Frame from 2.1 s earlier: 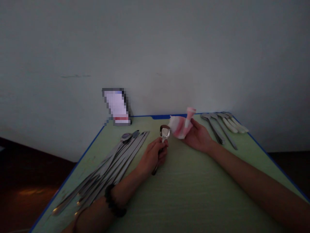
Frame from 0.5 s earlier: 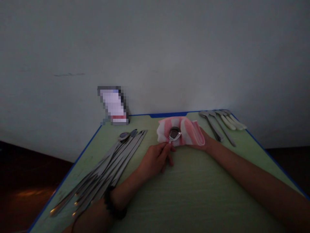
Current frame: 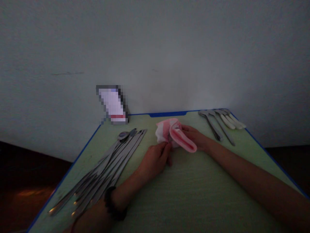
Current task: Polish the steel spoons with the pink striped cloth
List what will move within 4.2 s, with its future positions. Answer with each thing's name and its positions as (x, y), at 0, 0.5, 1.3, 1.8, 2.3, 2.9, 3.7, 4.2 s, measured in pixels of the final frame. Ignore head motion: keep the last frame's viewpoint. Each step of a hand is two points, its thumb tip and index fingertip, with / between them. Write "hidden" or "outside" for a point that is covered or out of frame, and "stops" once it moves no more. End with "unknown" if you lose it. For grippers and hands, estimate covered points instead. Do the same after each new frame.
pink and white striped cloth: (175, 133) (174, 130) (171, 133) (172, 133) (174, 130) (176, 126) (175, 127) (178, 124)
steel spoon: (169, 144) (175, 147) (172, 151) (172, 150) (178, 140) (177, 143) (176, 143) (175, 141)
left hand: (172, 145)/(173, 155) (177, 156)/(171, 164) (177, 153)/(170, 164) (175, 150)/(171, 162) (177, 155)/(172, 165) (177, 160)/(173, 163) (176, 158)/(173, 161) (174, 152)/(170, 161)
right hand: (176, 132)/(172, 132) (181, 122)/(173, 125) (175, 126)/(175, 136) (173, 134)/(170, 132) unknown

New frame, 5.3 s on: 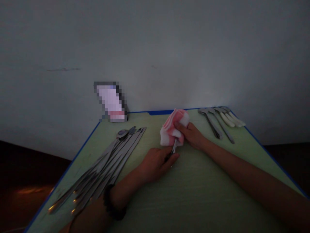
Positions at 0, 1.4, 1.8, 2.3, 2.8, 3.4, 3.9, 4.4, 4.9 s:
pink and white striped cloth: (174, 127) (174, 128) (175, 124) (174, 125) (174, 126) (173, 128) (178, 123) (175, 126) (178, 125)
left hand: (178, 156)/(171, 163) (179, 157)/(171, 163) (176, 156)/(170, 162) (176, 153)/(171, 163) (176, 155)/(171, 162) (173, 149)/(171, 158) (172, 148)/(171, 156) (172, 147)/(171, 155) (173, 150)/(172, 156)
right hand: (177, 124)/(176, 133) (176, 124)/(175, 133) (178, 121)/(175, 122) (177, 124)/(172, 124) (177, 123)/(171, 123) (179, 122)/(173, 128) (183, 117)/(183, 127) (179, 120)/(176, 124) (180, 120)/(178, 123)

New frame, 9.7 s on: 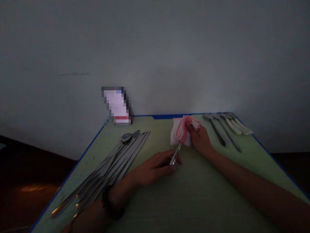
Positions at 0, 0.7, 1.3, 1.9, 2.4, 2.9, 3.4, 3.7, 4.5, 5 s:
pink and white striped cloth: (183, 131) (182, 139) (200, 154) (199, 151) (189, 164) (205, 154) (198, 162) (203, 160) (217, 155) (194, 150)
steel spoon: (179, 147) (180, 130) (180, 145) (181, 144) (181, 152) (184, 148) (188, 156) (189, 154) (189, 154) (180, 136)
left hand: (178, 166)/(180, 166) (170, 147)/(167, 155) (168, 141)/(172, 141) (166, 141)/(176, 149) (176, 157)/(177, 154) (174, 153)/(175, 151) (180, 165)/(180, 155) (180, 165)/(176, 149) (177, 161)/(171, 156) (165, 146)/(164, 145)
right hand: (188, 123)/(186, 130) (180, 132)/(182, 139) (189, 150)/(192, 154) (192, 145)/(196, 149) (186, 157)/(185, 158) (198, 151)/(197, 152) (190, 158)/(196, 161) (192, 157)/(195, 159) (204, 152)/(211, 157) (199, 143)/(195, 141)

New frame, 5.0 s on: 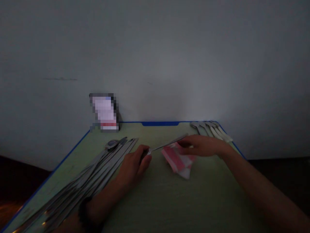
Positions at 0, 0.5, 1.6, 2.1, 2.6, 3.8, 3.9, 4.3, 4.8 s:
pink and white striped cloth: (179, 159) (180, 155) (172, 170) (171, 171) (171, 171) (160, 174) (156, 166) (152, 162) hidden
steel spoon: (165, 145) (176, 142) (185, 135) (189, 134) stops
steel spoon: (104, 154) (104, 154) (104, 154) (104, 154) (104, 154) (101, 156) (101, 156) (107, 158) (144, 159)
left hand: (150, 155)/(150, 153) (160, 163)/(159, 148) (165, 171)/(171, 164) (165, 171)/(171, 164) (166, 172)/(171, 164) (134, 163)/(140, 153) (117, 150)/(111, 148) (114, 157)/(111, 158) (148, 148)/(150, 155)
right hand: (183, 152)/(180, 149) (188, 144)/(187, 146) (186, 142)/(190, 140) (190, 138)/(189, 134) (191, 136)/(191, 132) (158, 169)/(161, 158) (158, 160)/(160, 150) (155, 174)/(152, 156) unknown

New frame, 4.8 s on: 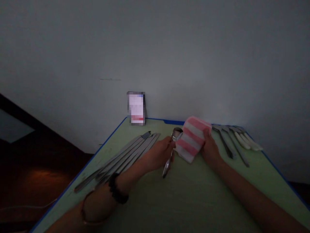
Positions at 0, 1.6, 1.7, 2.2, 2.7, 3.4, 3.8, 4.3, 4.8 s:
pink and white striped cloth: hidden (185, 143) (186, 140) (191, 136) (195, 137) (192, 138) stops
steel spoon: (171, 150) (183, 156) (186, 151) (190, 146) (191, 145) (190, 150) stops
left hand: (172, 142)/(173, 149) (181, 165)/(188, 163) (183, 168)/(188, 164) (186, 172)/(190, 170) stops

